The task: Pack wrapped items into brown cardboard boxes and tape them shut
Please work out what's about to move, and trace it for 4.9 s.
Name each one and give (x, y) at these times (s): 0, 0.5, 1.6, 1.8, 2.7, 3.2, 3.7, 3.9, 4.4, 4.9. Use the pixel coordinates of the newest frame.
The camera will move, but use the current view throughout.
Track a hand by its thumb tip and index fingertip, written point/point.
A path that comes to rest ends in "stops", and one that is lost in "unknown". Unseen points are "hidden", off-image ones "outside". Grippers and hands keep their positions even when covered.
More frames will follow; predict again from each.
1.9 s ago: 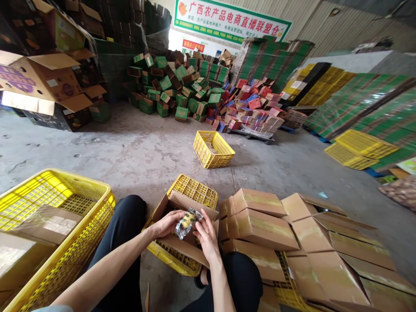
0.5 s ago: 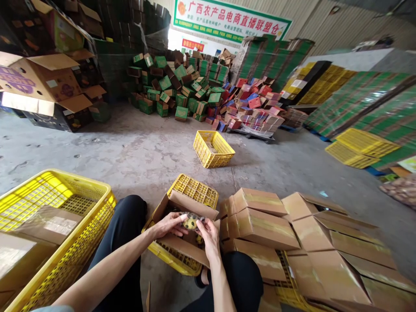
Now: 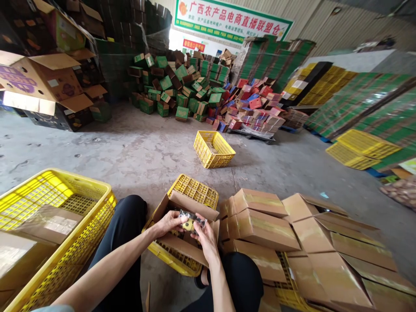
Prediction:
left hand: (188, 218)/(189, 222) (187, 214)/(189, 214) (188, 221)/(190, 218) (187, 224)/(190, 214) (186, 215)/(189, 215) (185, 212)/(186, 217) (186, 217)/(183, 215) (186, 220)/(184, 215) (187, 221)/(189, 212) (187, 222)/(191, 217)

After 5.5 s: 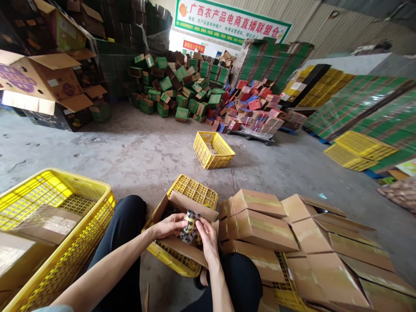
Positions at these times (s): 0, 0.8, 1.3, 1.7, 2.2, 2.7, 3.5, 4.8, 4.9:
left hand: (188, 223)/(193, 221) (189, 231)/(191, 223) (186, 216)/(187, 213) (188, 224)/(190, 220) (187, 225)/(189, 216) stops

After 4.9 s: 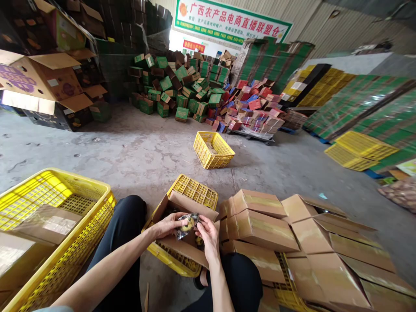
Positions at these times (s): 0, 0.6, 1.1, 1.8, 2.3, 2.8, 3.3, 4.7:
left hand: (187, 222)/(192, 216) (186, 222)/(190, 216) (188, 226)/(190, 222) (186, 234)/(191, 206) (186, 216)/(186, 217) (186, 214)/(188, 214) (187, 224)/(190, 215) (186, 216)/(188, 218)

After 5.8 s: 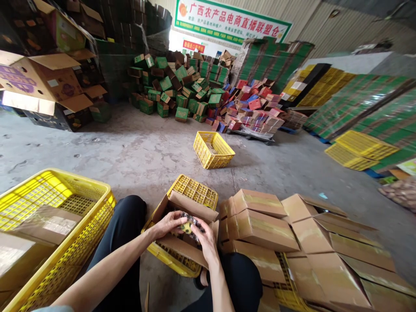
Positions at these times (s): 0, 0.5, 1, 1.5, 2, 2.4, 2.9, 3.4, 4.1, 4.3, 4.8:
yellow item in black-patterned plastic wrapper: (188, 225) (192, 227) (189, 224) (195, 224) (193, 220) (190, 224) (189, 225) (185, 226) (196, 223) (196, 223) (195, 233)
left hand: (187, 219)/(189, 218) (187, 229)/(192, 213) (187, 221)/(187, 221) (187, 222)/(191, 214) (187, 224)/(191, 220) (187, 225)/(189, 222) (188, 225)/(191, 224) (188, 220)/(186, 224) (182, 206)/(186, 213) (181, 206)/(182, 208) (181, 220)/(178, 220)
right hand: (192, 224)/(192, 217) (198, 221)/(195, 219) (189, 226)/(188, 219) (197, 222)/(195, 215) (195, 225)/(200, 210) (198, 222)/(197, 216) (198, 221)/(196, 224) (189, 228)/(195, 213) (200, 218)/(194, 218) (196, 221)/(194, 220) (194, 229)/(195, 220)

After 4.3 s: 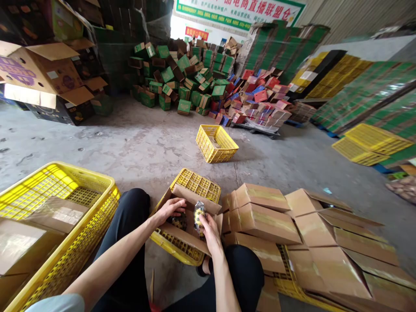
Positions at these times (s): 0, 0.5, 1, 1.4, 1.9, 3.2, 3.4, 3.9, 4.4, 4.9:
yellow item in black-patterned plastic wrapper: (200, 217) (198, 226) (203, 222) (199, 223) hidden (202, 229) stops
green item in black-patterned plastic wrapper: hidden hidden hidden hidden (195, 213) (194, 212) (195, 212) (193, 212) (190, 212) (196, 204)
left hand: (185, 200)/(186, 202) (185, 213)/(182, 213) (185, 217)/(182, 219) (186, 211)/(187, 215) (192, 213)/(196, 210) (190, 212)/(193, 205) (189, 208)/(192, 206) (190, 214)/(192, 201) (185, 212)/(189, 201) (190, 209)/(194, 191)
right hand: (200, 215)/(198, 213) (198, 223)/(199, 214) (203, 220)/(203, 215) (205, 223)/(205, 213) (194, 218)/(196, 209) (203, 214)/(202, 212) (204, 214)/(204, 215) (202, 216)/(204, 217) (202, 217)/(201, 212) (203, 206)/(205, 201)

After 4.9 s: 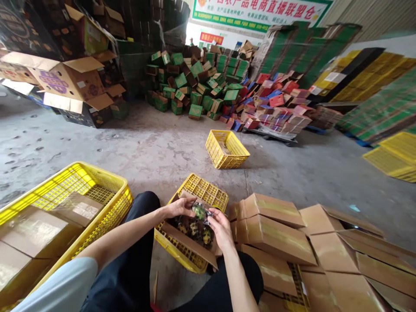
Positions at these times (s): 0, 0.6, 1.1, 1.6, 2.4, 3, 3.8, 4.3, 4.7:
green item in black-patterned plastic wrapper: (201, 212) (203, 210) (202, 210) (205, 204) (203, 203) (203, 204) (206, 205) stops
open brown cardboard box: (190, 230) (190, 230) (193, 228) (191, 228) (195, 217) stops
left hand: (195, 216)/(199, 198) (199, 209)/(203, 206) (199, 201)/(199, 200) (198, 194)/(193, 190) (197, 190)/(200, 202) (200, 200)/(202, 191) (205, 201)/(205, 199) (205, 210)/(206, 197) (204, 201)/(204, 199)
right hand: (207, 215)/(209, 209) (211, 212)/(210, 206) (209, 209)/(207, 207) (209, 204)/(213, 199) (209, 204)/(210, 203) (215, 205)/(215, 198) (208, 209)/(210, 202) (211, 207)/(212, 203) (210, 211)/(211, 207)

